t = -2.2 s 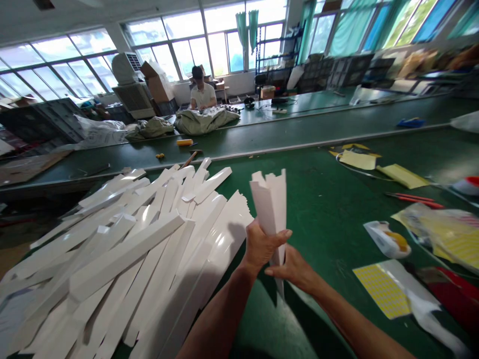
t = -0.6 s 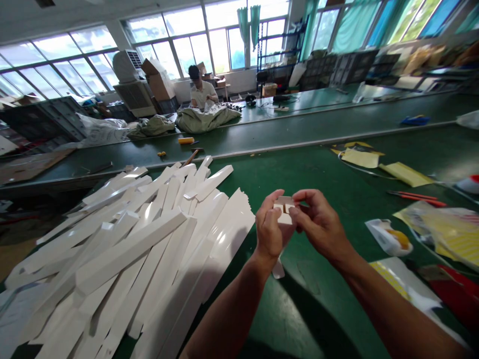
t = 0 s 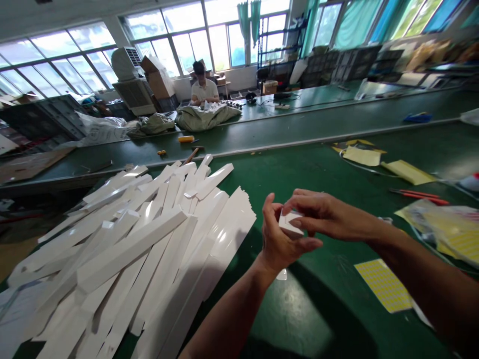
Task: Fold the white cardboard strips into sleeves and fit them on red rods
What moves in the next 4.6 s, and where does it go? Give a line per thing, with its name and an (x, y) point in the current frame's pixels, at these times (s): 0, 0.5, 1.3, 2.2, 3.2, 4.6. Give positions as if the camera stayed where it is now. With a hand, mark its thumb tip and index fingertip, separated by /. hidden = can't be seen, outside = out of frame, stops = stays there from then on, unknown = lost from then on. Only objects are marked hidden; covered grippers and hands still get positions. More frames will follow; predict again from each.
white cardboard sleeve: (289, 231) (301, 234) (299, 236) (294, 233) (164, 280) hidden
stack of flat white cardboard strips: (221, 249) (221, 249) (221, 249) (221, 249) (220, 245) (257, 246)
left hand: (320, 244)/(272, 196) (339, 250)/(279, 202) (312, 236)/(279, 207) (304, 231)/(273, 204) (230, 280)/(216, 247) (186, 242)/(178, 227)
right hand: (293, 223)/(285, 220) (302, 230)/(300, 226) (300, 232)/(306, 232) (291, 228)/(302, 224) (243, 247)/(243, 241) (282, 240)/(272, 230)

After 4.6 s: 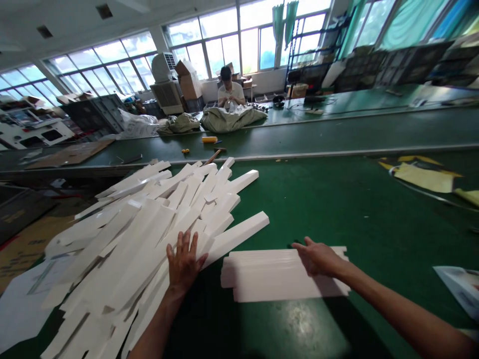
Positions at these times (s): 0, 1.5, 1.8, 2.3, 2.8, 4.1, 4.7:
stack of flat white cardboard strips: (283, 274) (275, 347) stops
white cardboard sleeve: hidden (307, 286) (350, 290) (322, 261) (322, 262) (357, 305) (341, 309)
left hand: (202, 251)/(196, 234) (317, 297)/(287, 249) (359, 311)/(329, 249) (351, 285)/(322, 255) (333, 268)/(313, 253) (343, 292)/(348, 261) (336, 267)/(327, 238)
right hand: (313, 271)/(300, 255) (320, 255)/(298, 246) (337, 274)/(323, 243) (339, 333)/(309, 273) (371, 291)/(370, 243) (377, 302)/(394, 290) (368, 290)/(371, 297)

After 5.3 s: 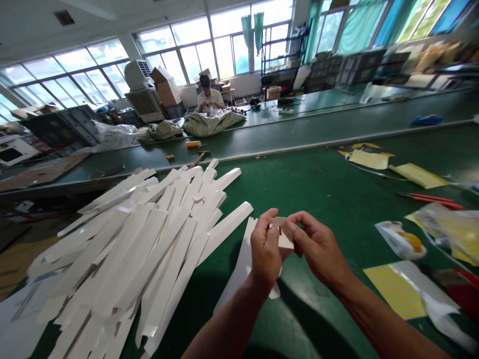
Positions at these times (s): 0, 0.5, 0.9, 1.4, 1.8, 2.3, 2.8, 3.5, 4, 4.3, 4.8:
white cardboard sleeve: (282, 247) (273, 248) (279, 248) (275, 245) (269, 244) (183, 285) stops
white cardboard sleeve: hidden hidden hidden hidden hidden hidden (263, 240) (287, 236) (283, 228) (294, 224) (300, 230)
left hand: (274, 225)/(276, 211) (265, 236)/(264, 214) (303, 254)/(265, 216) (298, 244)/(261, 217) (287, 239)/(252, 214) (251, 251)/(233, 230) (275, 262)/(250, 229) (296, 240)/(285, 227) (295, 235)/(279, 229) unknown
right hand: (284, 223)/(287, 230) (279, 230)/(266, 230) (281, 245)/(280, 237) (276, 237)/(284, 240) (266, 223)/(277, 227) (263, 245)/(268, 252) (272, 217)/(266, 223) (299, 222)/(282, 205) (297, 255)/(290, 232) (295, 230)/(298, 211) (308, 235)/(298, 236)

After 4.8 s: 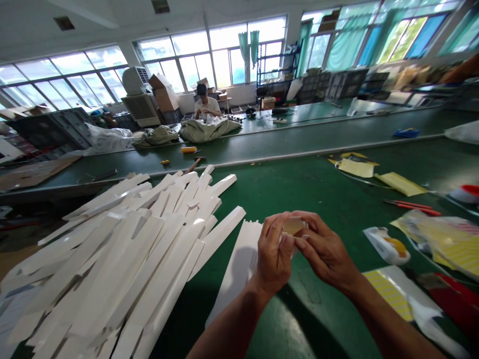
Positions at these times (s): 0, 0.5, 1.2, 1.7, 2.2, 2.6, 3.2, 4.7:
white cardboard sleeve: (291, 235) (293, 237) (280, 230) (282, 234) (293, 234) (288, 235) (289, 238) (160, 280)
left hand: (286, 237)/(287, 215) (286, 226)/(285, 213) (270, 219)/(269, 204) (269, 218)/(273, 208) (320, 243)/(277, 212) (313, 241)/(273, 212) (312, 244)/(273, 215) (217, 225)/(200, 207)
right hand: (299, 240)/(290, 241) (296, 233)/(302, 213) (289, 224)/(284, 224) (287, 221)/(277, 223) (293, 232)/(287, 232) (287, 229)/(290, 233) (287, 230)/(293, 235) (260, 254)/(270, 259)

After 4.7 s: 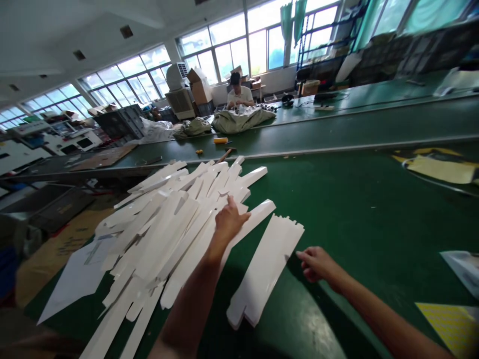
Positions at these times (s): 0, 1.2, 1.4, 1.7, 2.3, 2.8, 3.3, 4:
white cardboard sleeve: (204, 251) (243, 275) stops
white cardboard sleeve: hidden (326, 247) (333, 242) (321, 245) (358, 235) (371, 248) (349, 236) (337, 237)
left hand: (249, 215)/(233, 195) (332, 278)/(304, 242) (335, 270)/(314, 241) (323, 256)/(316, 240) (361, 269)/(332, 229) (343, 239)/(344, 228) (325, 224)/(331, 205) (342, 252)/(313, 208)
right hand: (292, 252)/(302, 259) (315, 221)/(310, 217) (316, 218)/(313, 215) (325, 223)/(319, 210) (350, 234)/(342, 236) (359, 251)/(362, 228) (354, 240)/(344, 235) (339, 236)/(322, 226)

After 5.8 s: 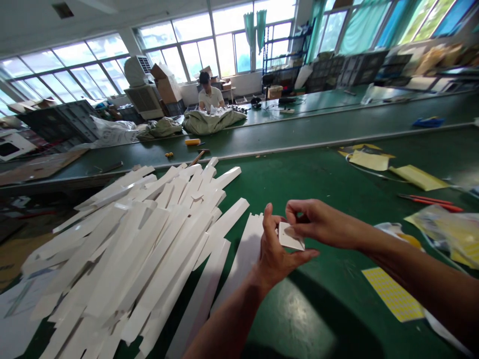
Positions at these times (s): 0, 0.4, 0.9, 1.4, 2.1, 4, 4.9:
stack of flat white cardboard strips: (242, 261) (243, 274) (238, 271) (234, 279) stops
white cardboard sleeve: (205, 293) (205, 293) (184, 302) (200, 292) stops
white cardboard sleeve: (290, 237) (210, 238) (193, 267) stops
white cardboard sleeve: hidden hidden hidden (251, 253) (273, 238) (304, 231) (302, 228)
left hand: (313, 249)/(270, 208) (242, 213)/(221, 185) (213, 263)/(211, 245) (256, 268)/(238, 245) (278, 264)/(253, 230) (315, 248)/(293, 220) (293, 220)/(296, 198)
right hand: (286, 229)/(297, 231) (266, 230)/(278, 239) (247, 248)/(256, 245) (248, 255)/(253, 265) (280, 216)/(267, 215) (303, 229)/(296, 228) (311, 230)/(311, 225)

